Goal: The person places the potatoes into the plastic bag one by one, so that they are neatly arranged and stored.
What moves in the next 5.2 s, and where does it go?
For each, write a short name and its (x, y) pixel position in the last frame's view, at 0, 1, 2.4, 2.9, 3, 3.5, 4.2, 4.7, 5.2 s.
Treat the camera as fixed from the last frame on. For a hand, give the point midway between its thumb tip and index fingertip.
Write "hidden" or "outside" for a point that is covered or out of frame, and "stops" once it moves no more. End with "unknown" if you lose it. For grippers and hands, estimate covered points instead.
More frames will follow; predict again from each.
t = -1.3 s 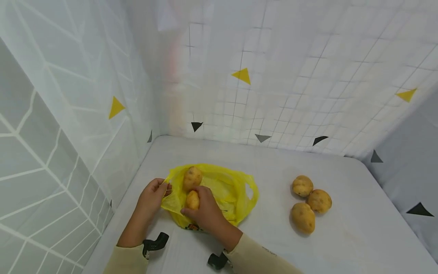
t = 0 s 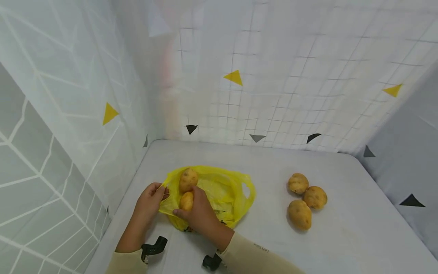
right hand: (186, 198) (189, 196) (199, 185) (210, 173) (213, 171) (225, 164) (238, 161) (249, 161) (254, 165)

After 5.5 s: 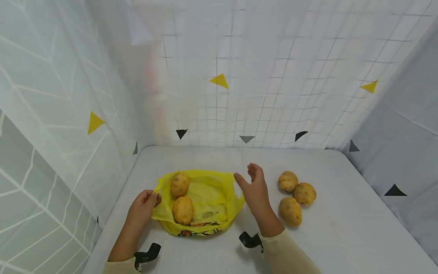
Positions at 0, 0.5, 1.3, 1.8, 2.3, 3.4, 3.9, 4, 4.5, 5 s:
right hand: (247, 168) (255, 172) (263, 173) (268, 175) (273, 175) (286, 180) (292, 181) (293, 182) (301, 185) (305, 189)

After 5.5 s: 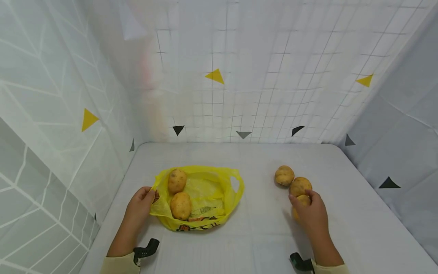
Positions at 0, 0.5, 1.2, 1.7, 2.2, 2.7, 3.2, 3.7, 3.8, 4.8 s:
yellow potato: (300, 206) (303, 206) (305, 207) (305, 207) (304, 206) (299, 204) (291, 199) (281, 196) (280, 195) (264, 186)
right hand: (304, 193) (306, 196) (310, 203) (310, 201) (309, 199) (306, 196) (297, 191) (287, 187) (286, 185) (268, 175)

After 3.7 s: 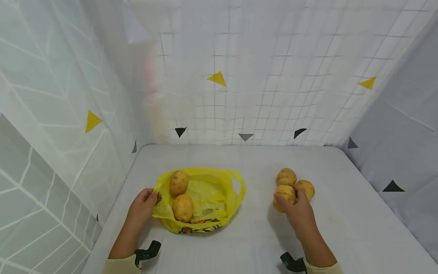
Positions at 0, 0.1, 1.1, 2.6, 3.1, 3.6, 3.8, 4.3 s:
yellow potato: (284, 198) (283, 197) (268, 187) (232, 184) (220, 189) (212, 195) (209, 199) (205, 204)
right hand: (289, 189) (288, 187) (271, 177) (233, 175) (220, 181) (211, 189) (209, 193) (206, 199)

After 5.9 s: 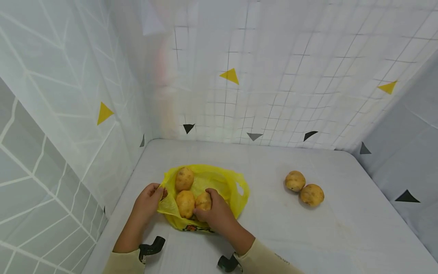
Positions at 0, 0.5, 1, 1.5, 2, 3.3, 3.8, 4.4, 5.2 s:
yellow potato: (203, 203) (205, 204) (208, 204) (211, 204) stops
right hand: (204, 199) (206, 199) (208, 197) (213, 196) (216, 192) (237, 177) (267, 171) (298, 182) (312, 190)

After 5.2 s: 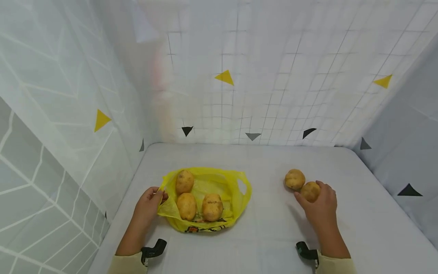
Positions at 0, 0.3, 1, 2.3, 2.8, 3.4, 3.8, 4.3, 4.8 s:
yellow potato: (311, 192) (311, 191) (317, 193) (313, 187) (301, 180) (286, 170) (276, 167) (259, 163) (240, 164)
right hand: (311, 187) (313, 187) (323, 189) (320, 184) (307, 177) (293, 169) (282, 166) (266, 163) (246, 164)

